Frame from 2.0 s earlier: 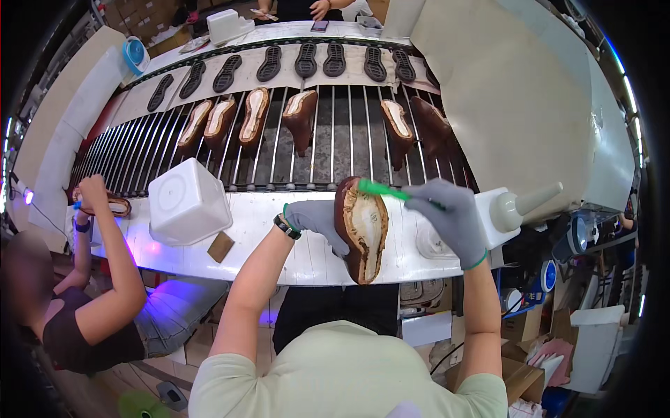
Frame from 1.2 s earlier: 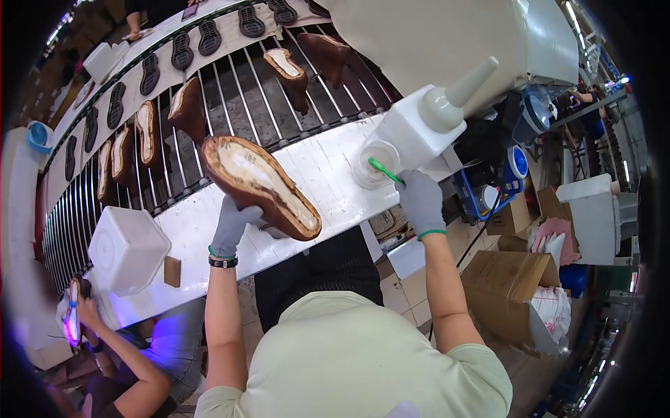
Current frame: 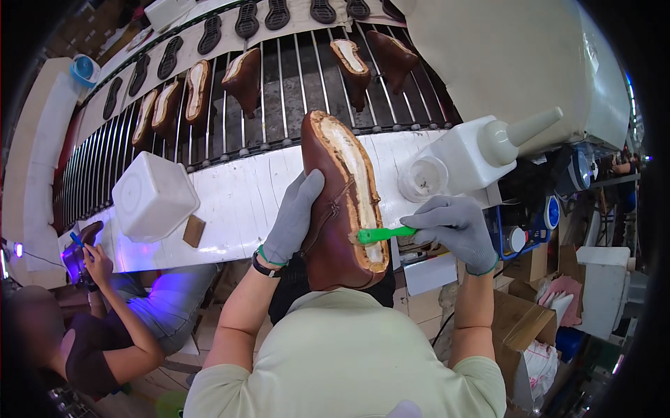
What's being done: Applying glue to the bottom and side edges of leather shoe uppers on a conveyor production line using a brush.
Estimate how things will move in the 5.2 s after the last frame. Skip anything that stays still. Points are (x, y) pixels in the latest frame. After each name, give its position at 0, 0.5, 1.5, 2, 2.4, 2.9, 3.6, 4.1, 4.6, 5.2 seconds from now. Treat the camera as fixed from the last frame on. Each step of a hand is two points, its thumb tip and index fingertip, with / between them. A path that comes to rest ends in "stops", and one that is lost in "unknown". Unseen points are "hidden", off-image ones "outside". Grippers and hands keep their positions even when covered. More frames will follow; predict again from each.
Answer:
green glue brush: (389, 233) (378, 169) (378, 176) (382, 248) (373, 236) (372, 219) (373, 231) (375, 229) (361, 214) (383, 244)
brown leather shoe upper: (343, 204) (347, 202) (341, 203) (332, 198) (330, 195) (332, 196) (335, 244) (337, 257) (342, 236) (334, 229)
left hand: (315, 172)/(337, 166) (331, 183)/(337, 163) (328, 185)/(339, 169) (310, 175)/(323, 161) (304, 168)/(321, 160) (304, 161)/(327, 162) (364, 234)/(372, 204) (375, 259)/(383, 251) (363, 224)/(369, 203) (330, 178)/(350, 190)
right hand: (417, 243)/(409, 221) (407, 187)/(398, 167) (409, 178)/(397, 164) (412, 238)/(398, 223) (406, 232)/(392, 217) (402, 218)/(388, 203) (399, 225)/(385, 210) (401, 218)/(383, 205) (394, 209)/(380, 197) (412, 229)/(397, 216)

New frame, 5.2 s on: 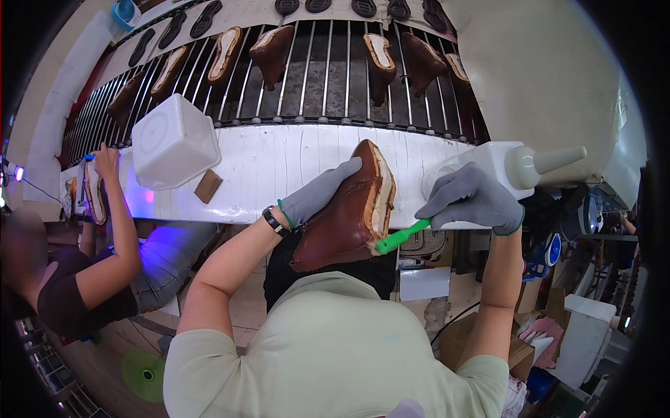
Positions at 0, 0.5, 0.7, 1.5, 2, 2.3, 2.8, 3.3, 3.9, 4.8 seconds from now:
green glue brush: (404, 234) (404, 222) (436, 144) (351, 211) (415, 188) (410, 185) (400, 177) (416, 168) (442, 68) (462, 200)
brown leather shoe upper: (351, 212) (349, 195) (317, 144) (327, 192) (318, 154) (324, 171) (314, 149) (303, 56) stops
brown leather shoe upper: (422, 63) (422, 63) (422, 63) (422, 63) (422, 63) (422, 63) (422, 63) (422, 63) (414, 58) (412, 148)
left hand: (361, 160)/(375, 177) (353, 154)/(365, 169) (333, 169)/(319, 142) (339, 205)/(322, 180) (320, 161)/(308, 138) (327, 213)/(299, 151) (315, 198)/(293, 147) (305, 83)/(298, 73) (355, 148)/(334, 119) (378, 53)/(374, 48)
right hand: (435, 225)/(423, 209) (431, 232)/(421, 217) (449, 170)/(445, 162) (369, 224)/(366, 216) (410, 203)/(405, 198) (409, 196)/(399, 191) (402, 187)/(390, 184) (418, 181)/(405, 174) (422, 67)/(428, 75) (430, 196)/(434, 187)

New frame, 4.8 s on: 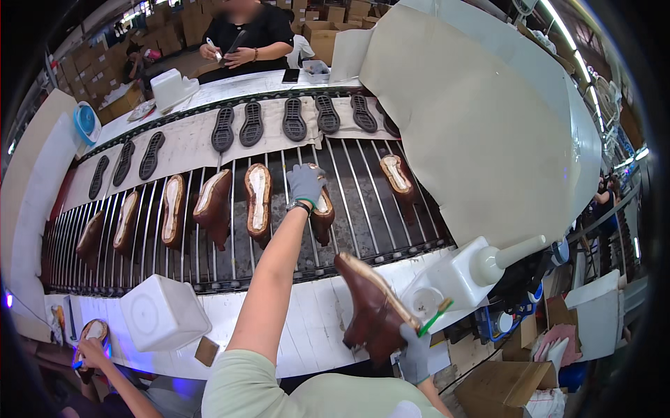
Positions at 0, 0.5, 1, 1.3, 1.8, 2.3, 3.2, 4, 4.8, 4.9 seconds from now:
green glue brush: (433, 319) (436, 324) (421, 298) (435, 306) (427, 304) (433, 301) (373, 343) (378, 321) (373, 390) (383, 346)
brown leather shoe upper: (377, 308) (379, 321) (340, 321) (305, 343) (312, 358) (336, 362) (352, 359) (358, 364) (351, 355) (351, 356)
left hand: (326, 181)/(320, 175) (284, 244)/(272, 245) (338, 334)/(327, 307) (331, 346)/(314, 330) (330, 358)/(314, 342) (328, 361)/(330, 344) (350, 356)/(333, 340) (361, 356)/(346, 348) (355, 355)/(337, 338) (356, 354)/(336, 335)
right hand: (403, 327)/(405, 314) (409, 336)/(411, 318) (406, 327)/(402, 308) (444, 319)/(446, 311) (436, 313)/(440, 310) (441, 310)/(428, 308) (388, 355)/(386, 346) (396, 333)/(394, 331) (391, 385)/(388, 377) (399, 360)/(396, 356)

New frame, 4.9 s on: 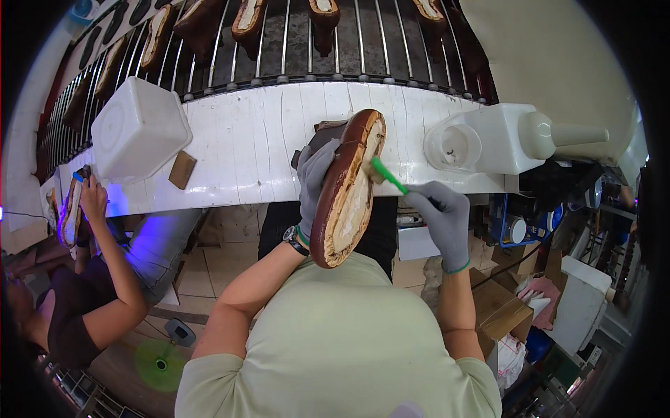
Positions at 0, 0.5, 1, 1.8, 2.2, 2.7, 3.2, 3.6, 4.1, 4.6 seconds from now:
green glue brush: (390, 178) (386, 154) (390, 174) (364, 201) (404, 133) (389, 134) (458, 162) (455, 159) (473, 140) (428, 216)
brown leather shoe upper: (347, 188) (351, 187) (350, 189) (347, 180) (353, 157) (358, 139) (315, 124) (300, 135) (349, 152) (378, 149)
left hand: (353, 190)/(333, 159) (358, 191)/(336, 159) (365, 185)/(349, 152) (353, 216)/(364, 154) (347, 201)/(364, 144) (334, 177)/(363, 134) (289, 115)/(309, 104) (268, 116)/(302, 105) (321, 118)/(347, 119) (362, 117)/(370, 113)
right hand: (408, 203)/(405, 197) (407, 180)/(406, 173) (410, 200)/(410, 191) (402, 210)/(405, 190) (437, 159)/(439, 139) (432, 142)/(433, 122) (465, 180)/(468, 181) (465, 177)/(467, 177) (476, 165)/(463, 157) (451, 227)/(451, 204)

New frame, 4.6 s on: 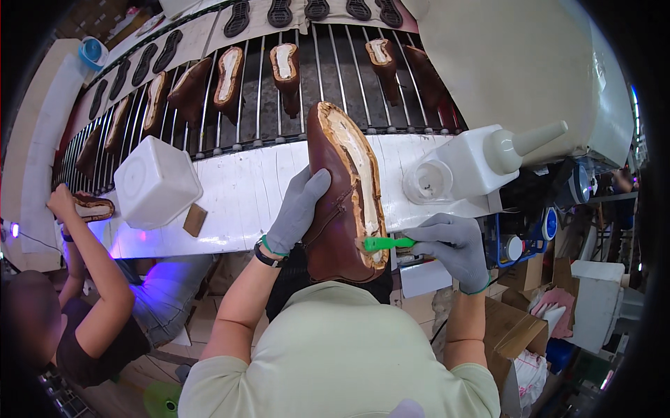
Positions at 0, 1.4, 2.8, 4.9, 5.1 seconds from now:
green glue brush: (390, 243) (380, 122) (377, 214) (366, 216) (370, 198)
brown leather shoe upper: (344, 194) (349, 204) (338, 196) (337, 231) (340, 229)
left hand: (324, 170)/(338, 165) (353, 211)/(340, 168) (321, 170)/(336, 165) (338, 190)/(361, 190) (338, 180)/(357, 189)
right hand: (414, 251)/(409, 230) (408, 143)/(403, 128) (409, 219)/(400, 203) (396, 220)/(387, 204) (398, 204)/(393, 193)

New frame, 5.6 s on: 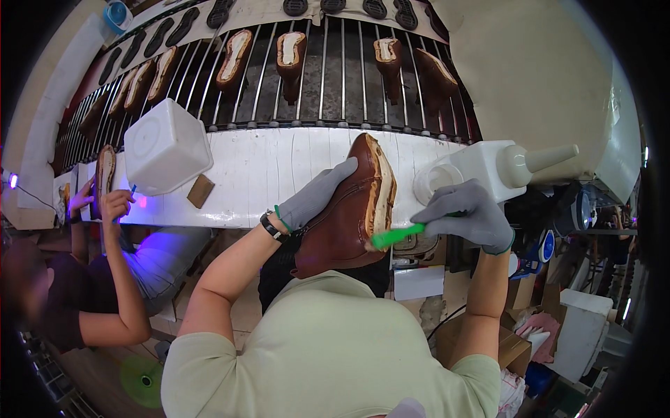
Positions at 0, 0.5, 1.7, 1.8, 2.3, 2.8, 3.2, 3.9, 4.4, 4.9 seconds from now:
green glue brush: (398, 234) (394, 187) (403, 167) (397, 154) (423, 143) (416, 155) (435, 174) (446, 76) (484, 70) (455, 190)
brown leather shoe upper: (351, 209) (354, 191) (344, 179) (344, 181) (328, 183) (335, 170) (318, 75) (331, 62) stops
brown leather shoe upper: (437, 80) (437, 80) (437, 80) (437, 80) (437, 80) (437, 80) (437, 80) (426, 77) (437, 69) (316, 180)
left hand: (354, 161)/(370, 179) (338, 156)/(359, 166) (339, 168)/(342, 152) (340, 168)/(342, 154) (331, 179)/(318, 155) (322, 220)/(313, 157) (329, 100)/(317, 77) (349, 164)/(334, 133) (359, 161)/(343, 128) (336, 194)/(320, 165)
right hand: (427, 240)/(417, 220) (419, 199)/(414, 188) (427, 178)/(431, 178) (420, 168)/(425, 169) (436, 158)/(421, 161) (427, 163)/(407, 163) (441, 181)/(424, 180) (427, 78)/(438, 88) (458, 76)/(457, 79) (463, 207)/(464, 204)

